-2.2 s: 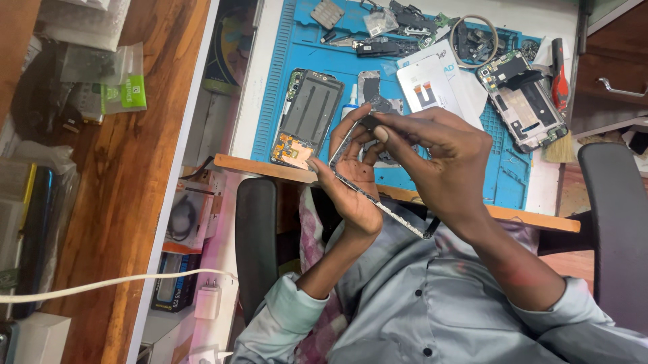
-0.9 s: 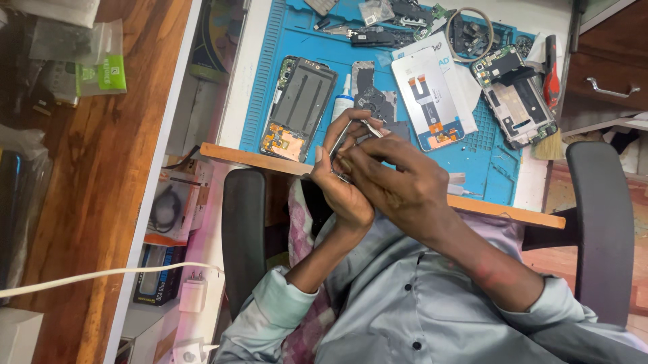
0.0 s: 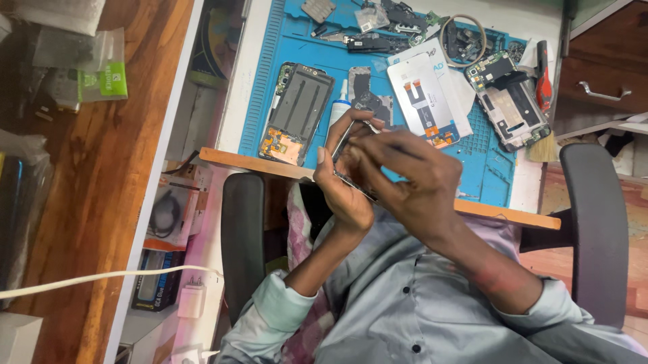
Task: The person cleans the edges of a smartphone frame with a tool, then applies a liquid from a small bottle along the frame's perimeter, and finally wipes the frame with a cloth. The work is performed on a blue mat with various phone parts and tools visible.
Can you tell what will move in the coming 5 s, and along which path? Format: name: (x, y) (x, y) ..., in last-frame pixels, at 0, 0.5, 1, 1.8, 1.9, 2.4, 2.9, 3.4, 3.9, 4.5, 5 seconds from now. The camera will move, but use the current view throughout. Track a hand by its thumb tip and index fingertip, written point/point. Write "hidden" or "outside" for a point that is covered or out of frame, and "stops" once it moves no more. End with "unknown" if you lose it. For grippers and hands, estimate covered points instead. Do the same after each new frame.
silver-edged phone frame: (381, 172) (393, 179) (390, 190) (392, 188) (391, 188) (393, 188) (390, 194) stops
thin dark scraping tool: (390, 149) (393, 133) (399, 133) (408, 135) (407, 136) (411, 129) (409, 140) (413, 139) (408, 139) (402, 151) (401, 160)
left hand: (315, 145)/(369, 119) (329, 121)/(387, 88) (339, 124)/(405, 108) (352, 119)/(412, 107) (352, 118)/(411, 109) (356, 119)/(411, 102) (361, 126)/(410, 116) (367, 121)/(415, 113) (365, 117)/(418, 113) (359, 116)/(416, 110) (359, 116)/(417, 114)
right hand: (356, 162)/(353, 147) (376, 137)/(376, 115) (371, 138)/(372, 123) (384, 140)/(385, 125) (382, 142)/(381, 128) (389, 136)/(391, 120) (389, 151)/(384, 135) (389, 151)/(385, 136) (387, 149)/(387, 133) (382, 158)/(379, 145) (381, 170)/(378, 156)

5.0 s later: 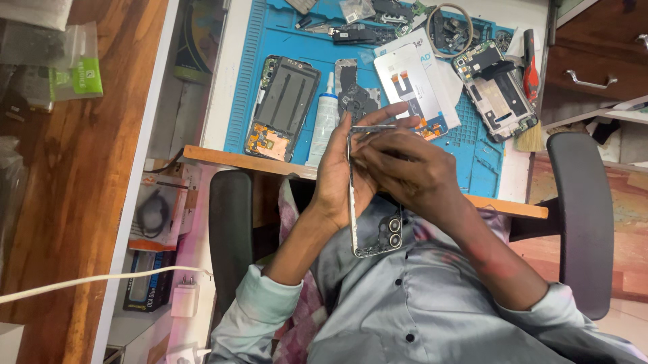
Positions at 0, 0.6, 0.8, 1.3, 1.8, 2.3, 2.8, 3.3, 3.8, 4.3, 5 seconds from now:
silver-edged phone frame: (375, 190) (380, 186) (378, 189) (380, 181) (377, 174) (377, 178) (377, 178) (373, 175) (378, 175) (374, 175) (370, 175)
thin dark scraping tool: (387, 153) (393, 140) (391, 144) (393, 138) (403, 124) (409, 115) (409, 120) (404, 123) (408, 114) (399, 127) (391, 140)
left hand: (343, 109)/(402, 105) (345, 109)/(403, 107) (342, 110)/(400, 109) (341, 113)/(389, 102) (352, 115)/(389, 114) (358, 117)/(391, 113) (359, 119)/(389, 115) (357, 116)/(390, 104) (357, 115)/(391, 95) (348, 114)/(379, 90) (343, 113)/(374, 86)
right hand: (367, 164)/(363, 150) (371, 155)/(369, 137) (372, 157)/(368, 139) (377, 144)/(374, 121) (387, 127)/(384, 108) (385, 122)/(386, 107) (385, 127)/(384, 112) (381, 130)/(377, 115) (383, 124)/(383, 109) (371, 137)/(369, 121) (365, 150)/(364, 133)

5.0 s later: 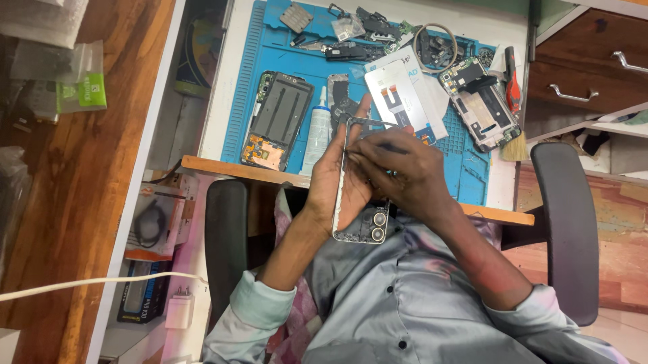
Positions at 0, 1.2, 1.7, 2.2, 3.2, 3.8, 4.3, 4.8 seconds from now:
thin dark scraping tool: (383, 148) (390, 146) (385, 143) (379, 155) (370, 169) (370, 168) (369, 174) (379, 160)
left hand: (338, 122)/(367, 98) (345, 124)/(379, 103) (343, 120)/(379, 105) (337, 119)/(378, 97) (332, 121)/(361, 95) (330, 121)/(359, 96) (329, 120)/(363, 97) (337, 125)/(374, 103)
right hand: (359, 157)/(358, 141) (365, 161)/(364, 147) (362, 159)/(360, 146) (358, 163)/(356, 150) (351, 184)/(346, 170) (351, 181)/(347, 167) (347, 186)/(344, 173) (356, 170)/(354, 153)

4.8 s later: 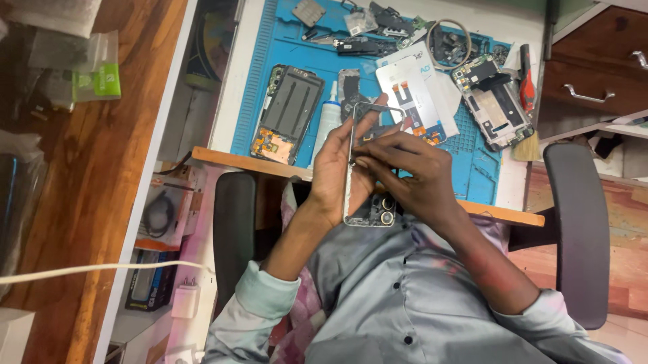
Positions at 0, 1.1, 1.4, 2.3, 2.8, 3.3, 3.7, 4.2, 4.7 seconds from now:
silver-edged phone frame: (374, 165) (378, 163) (386, 164) (392, 164) (387, 163) (388, 161) (384, 160) (386, 156) (389, 147)
thin dark scraping tool: (387, 153) (393, 157) (403, 155) (411, 154) (404, 159) (405, 154) (397, 165) (403, 156) (404, 155)
left hand: (346, 116)/(384, 96) (356, 117)/(389, 93) (363, 117)/(396, 94) (368, 118)/(400, 95) (364, 114)/(395, 90) (366, 113)/(395, 88) (360, 114)/(389, 94) (362, 111)/(392, 87) (358, 107)/(405, 94)
right hand: (364, 162)/(362, 145) (368, 173)/(364, 155) (376, 166)/(376, 148) (380, 167)/(382, 150) (378, 167)/(378, 150) (378, 165)/(379, 150) (375, 180)/(371, 164) (385, 173)/(376, 155) (379, 167)/(380, 149)

